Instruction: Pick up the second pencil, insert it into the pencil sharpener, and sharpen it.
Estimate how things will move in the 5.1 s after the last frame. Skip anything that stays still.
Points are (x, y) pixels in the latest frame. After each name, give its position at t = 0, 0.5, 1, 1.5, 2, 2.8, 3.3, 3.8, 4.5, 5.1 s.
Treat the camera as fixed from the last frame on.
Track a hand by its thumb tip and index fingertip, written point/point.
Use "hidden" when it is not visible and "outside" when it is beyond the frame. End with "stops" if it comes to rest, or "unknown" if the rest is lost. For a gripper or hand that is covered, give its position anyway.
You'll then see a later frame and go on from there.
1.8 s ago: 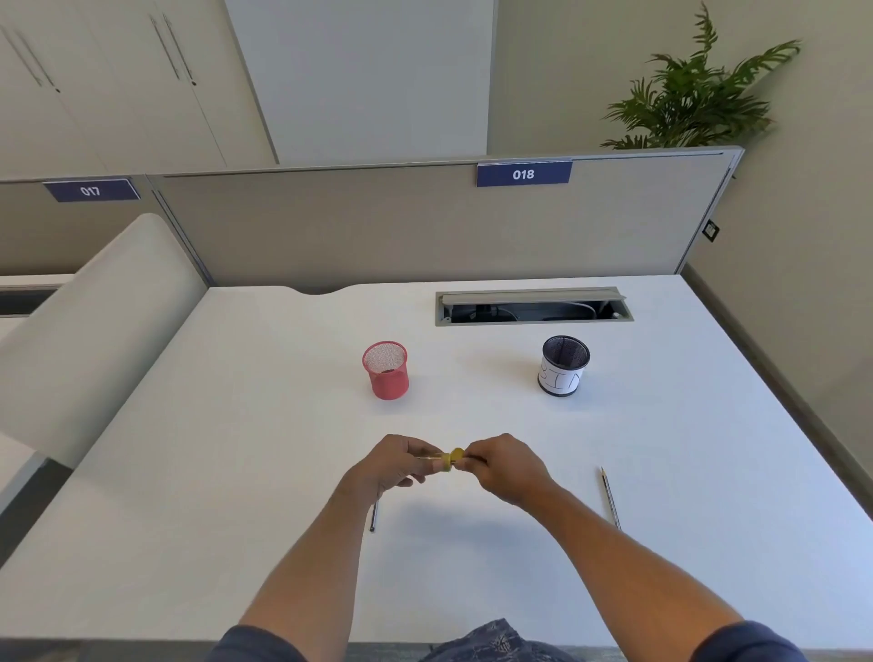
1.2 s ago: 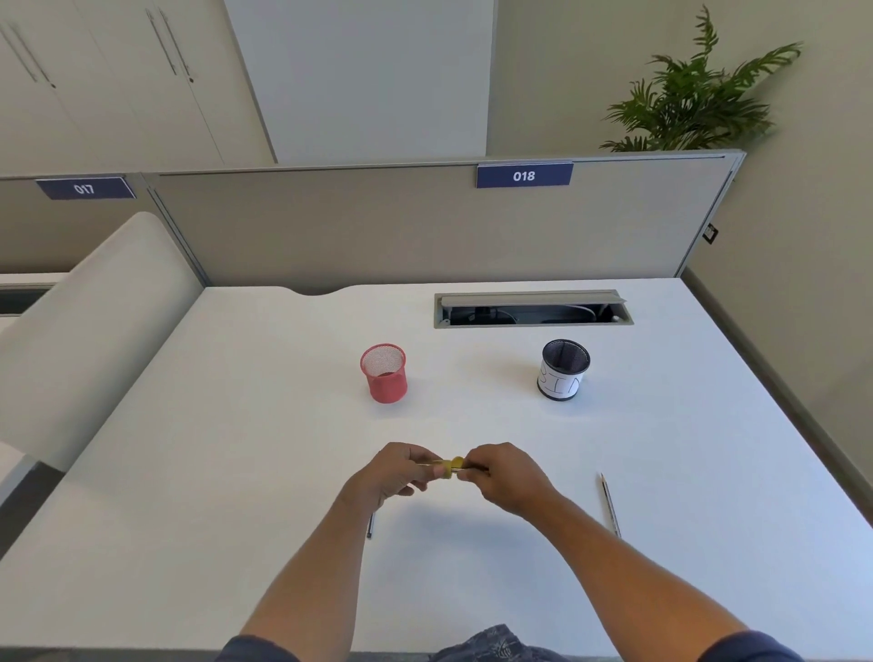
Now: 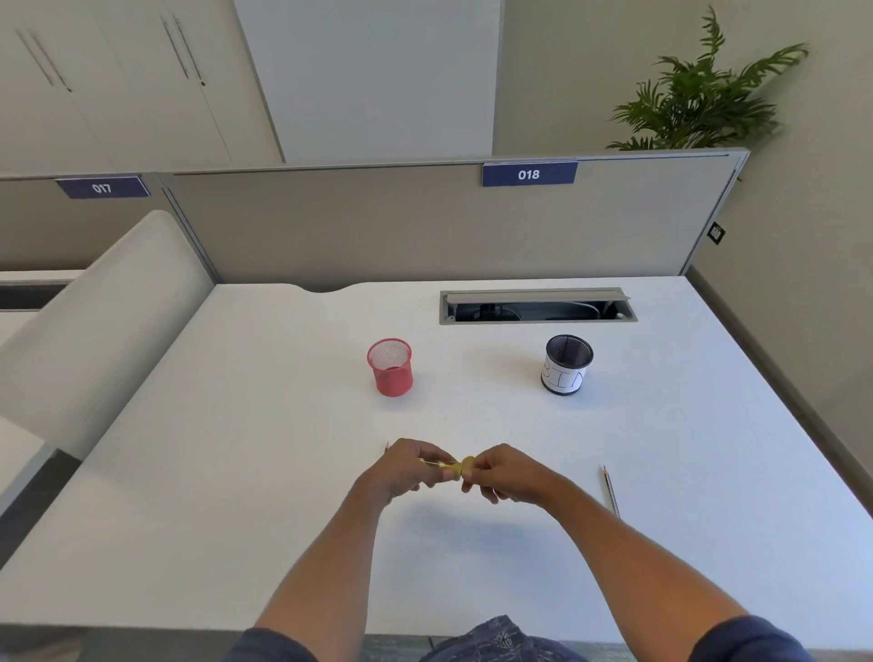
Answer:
dark striped pencil: (472, 462) (472, 463) (477, 469) (475, 467) (473, 464) (477, 477) (479, 485) (472, 476) (480, 473) hidden
right hand: (463, 475)/(469, 491) (465, 468)/(467, 478) (470, 476)/(470, 470) (467, 462)/(476, 487) (467, 470)/(470, 477) (464, 485)/(470, 502) (471, 492)/(479, 487) (465, 485)/(470, 491) (472, 481)/(475, 484) (472, 467)/(477, 468)

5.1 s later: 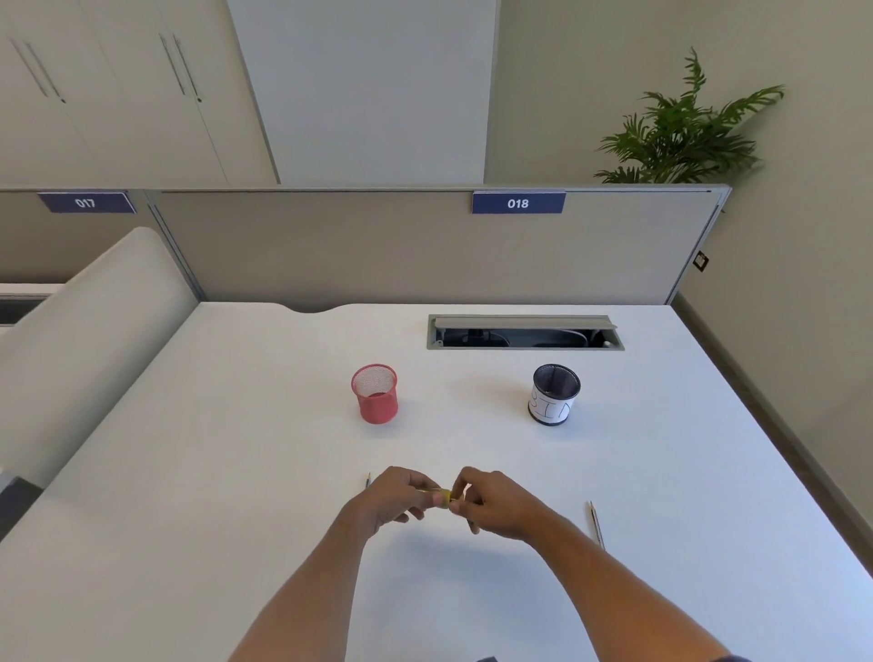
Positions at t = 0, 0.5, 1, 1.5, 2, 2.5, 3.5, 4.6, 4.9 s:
left hand: (444, 502)/(441, 501) (442, 502)/(441, 499) (443, 507)/(442, 505) (446, 512)/(446, 510) (458, 510)/(456, 509) (458, 510)/(456, 502) (450, 513)/(453, 514) (451, 503)/(452, 501) (447, 501)/(451, 490)
right hand: (455, 505)/(461, 506) (454, 497)/(457, 515) (459, 504)/(458, 517) (461, 504)/(466, 512) (473, 508)/(482, 511) (471, 515)/(474, 519) (474, 512)/(477, 518) (471, 506)/(477, 506) (467, 495)/(477, 516)

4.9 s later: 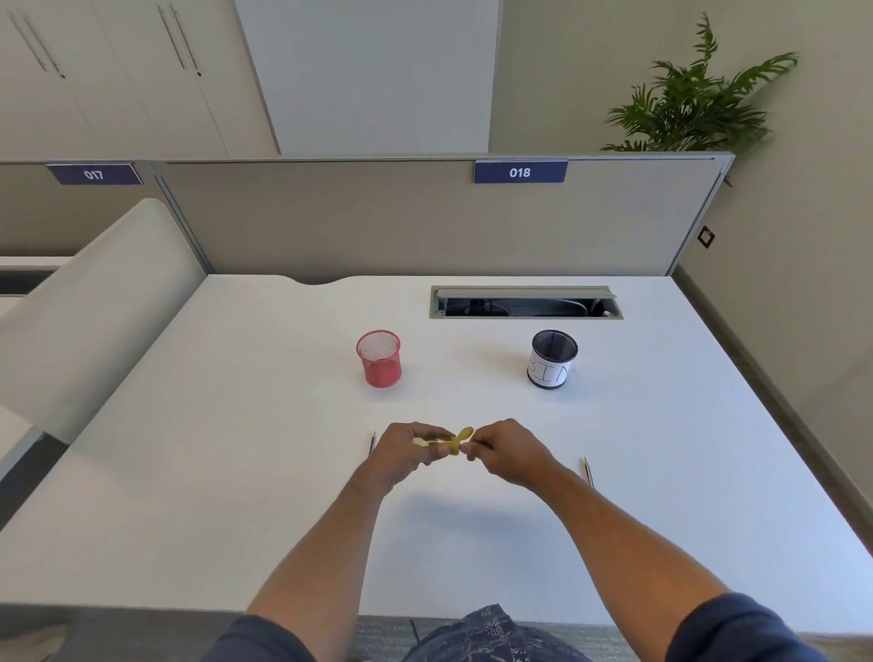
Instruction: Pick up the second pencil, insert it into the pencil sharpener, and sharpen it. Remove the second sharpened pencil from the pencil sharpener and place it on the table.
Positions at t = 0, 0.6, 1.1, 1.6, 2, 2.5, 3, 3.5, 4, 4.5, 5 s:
yellow pencil sharpener: (457, 441) (452, 439) (456, 451) (458, 459) (456, 461) (454, 458) (458, 457) (460, 456) (457, 457) (457, 456) (452, 451)
dark striped pencil: (475, 442) (474, 443) (468, 460) (472, 461) (474, 462) (476, 461) (501, 457) (553, 469) (568, 507) (572, 496) (571, 474)
left hand: (447, 451)/(451, 441) (448, 444)/(447, 443) (447, 458)/(450, 449) (452, 459)/(451, 464) (450, 458)/(449, 463) (452, 460)/(452, 462) (446, 458)/(447, 462) (448, 459)/(449, 462) (445, 461)/(446, 463) (444, 458)/(446, 461) (438, 454)/(441, 455)
right hand: (466, 445)/(476, 464) (466, 443)/(469, 442) (464, 455)/(468, 469) (468, 459)/(473, 471) (467, 471)/(469, 465) (465, 466)/(469, 470) (496, 460)/(488, 458) (561, 475)/(565, 490) (557, 485)/(565, 479) (571, 483)/(561, 461) (576, 477)/(575, 470)

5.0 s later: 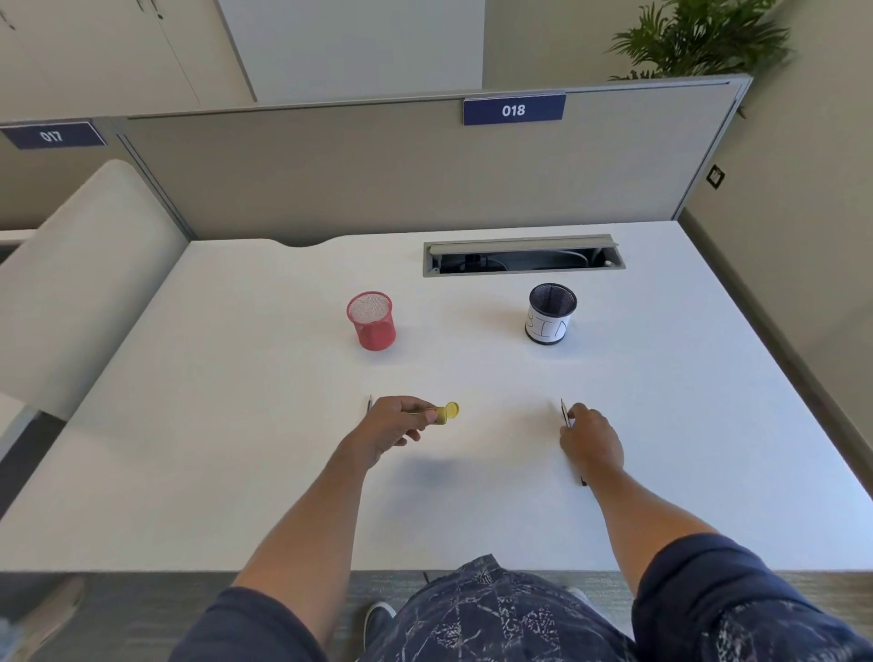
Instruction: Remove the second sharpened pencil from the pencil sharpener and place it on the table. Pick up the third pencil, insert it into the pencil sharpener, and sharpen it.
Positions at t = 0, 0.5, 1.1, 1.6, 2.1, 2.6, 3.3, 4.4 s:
yellow pencil sharpener: (447, 411) (434, 400) (421, 384) (408, 383) (372, 380) (372, 387) (374, 393) (405, 382)
dark striped pencil: (368, 405) (368, 405) (368, 405) (368, 405) (368, 405) (368, 405) (289, 412) (401, 359)
left hand: (433, 415)/(436, 415) (420, 403)/(424, 404) (406, 389)/(410, 388) (392, 387)/(397, 386) (358, 385)/(363, 383) (358, 391)/(363, 391) (360, 398)/(365, 396) (390, 389)/(395, 388)
right hand: (574, 430)/(573, 423) (534, 434)/(534, 421) (383, 494)/(365, 454) (333, 519)/(304, 476) (329, 523)/(302, 480) (344, 503)/(320, 477) (382, 454)/(379, 448) (449, 399)/(449, 384)

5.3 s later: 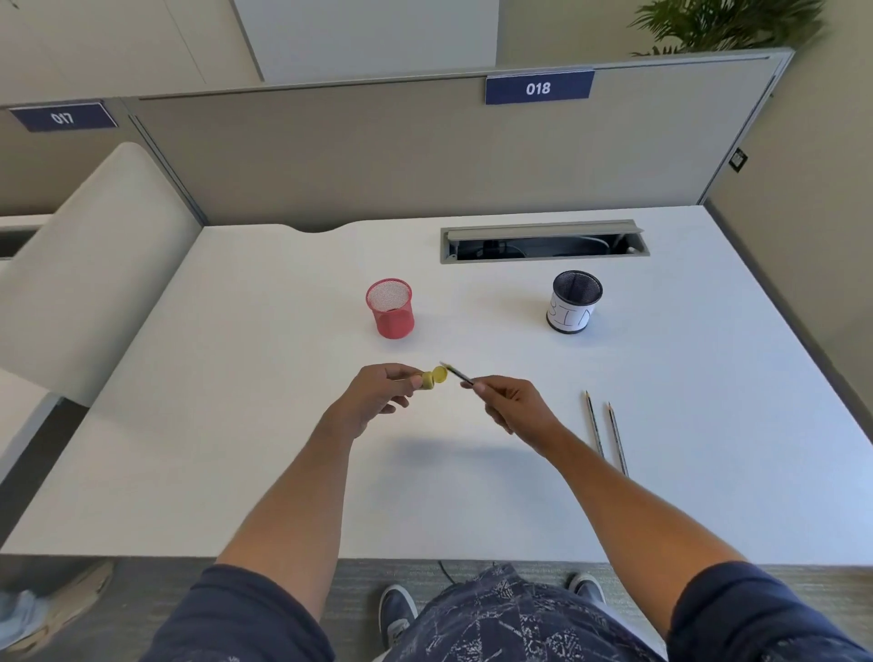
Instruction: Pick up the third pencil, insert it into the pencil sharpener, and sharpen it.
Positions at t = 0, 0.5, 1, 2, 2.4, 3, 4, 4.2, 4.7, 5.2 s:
yellow pencil sharpener: (434, 375) (441, 379) (453, 393) (459, 410) (464, 410) (464, 415) (459, 419) (459, 414) (456, 413) (463, 410)
dark striped pencil: (464, 378) (479, 392) (473, 397) (477, 417) (479, 413) (477, 420) (481, 425) (479, 419) (481, 417) (492, 422)
left hand: (421, 381)/(423, 381) (427, 384)/(431, 384) (442, 397)/(445, 395) (447, 413)/(451, 413) (456, 413)/(456, 414) (451, 418)/(454, 418) (449, 420)/(449, 424) (453, 418)/(451, 420) stops
right hand: (478, 384)/(466, 388) (476, 398)/(464, 382) (475, 394)/(476, 405) (469, 422)/(477, 422) (482, 402)/(485, 422) (474, 419)/(481, 436) (469, 431)/(474, 425) (469, 422)/(474, 425) (465, 424)/(471, 419) (471, 410)/(477, 424)

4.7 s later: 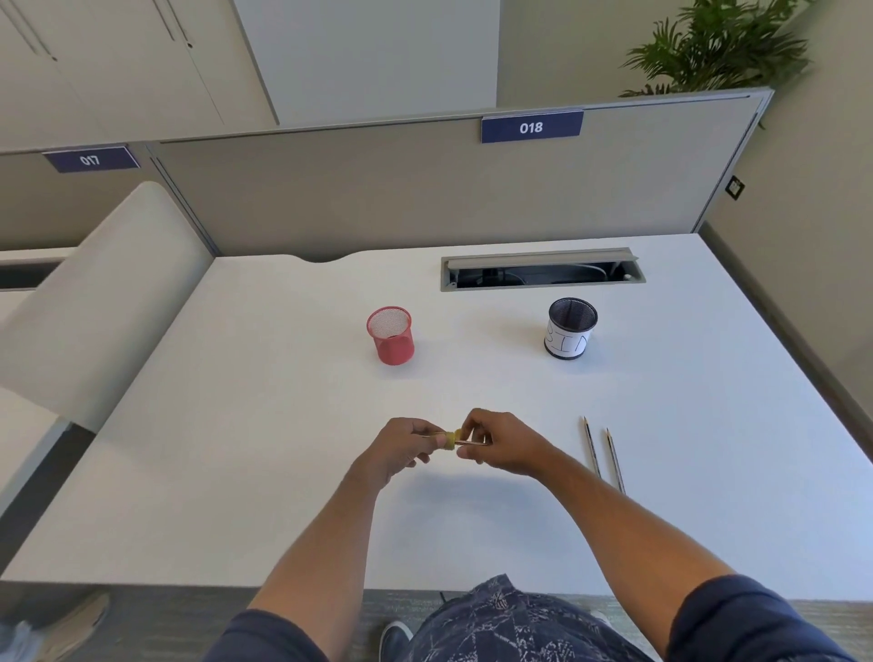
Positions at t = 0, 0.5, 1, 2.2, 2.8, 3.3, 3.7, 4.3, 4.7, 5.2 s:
yellow pencil sharpener: (452, 438) (458, 436) (469, 443) (481, 444) (486, 438) (484, 429) (479, 432) (483, 442) (494, 446) (491, 437)
dark striped pencil: (469, 442) (477, 441) (484, 441) (497, 442) (499, 435) (501, 430) (496, 432) (499, 441) (502, 438) (507, 434)
left hand: (445, 441)/(446, 443) (449, 441)/(452, 442) (462, 446)/(462, 448) (470, 444)/(473, 450) (478, 440)/(478, 444) (473, 428)/(474, 434) (471, 433)/(473, 436) (476, 442)/(478, 444) (486, 445)/(487, 448) (484, 438)/(485, 441)
right hand: (461, 450)/(467, 444) (466, 436)/(473, 450) (478, 444)/(484, 456) (490, 444)/(500, 458) (498, 440)/(504, 455) (500, 430)/(503, 429) (491, 438)/(499, 438) (496, 448)/(500, 451) (505, 446)/(510, 461) (503, 443)/(510, 449)

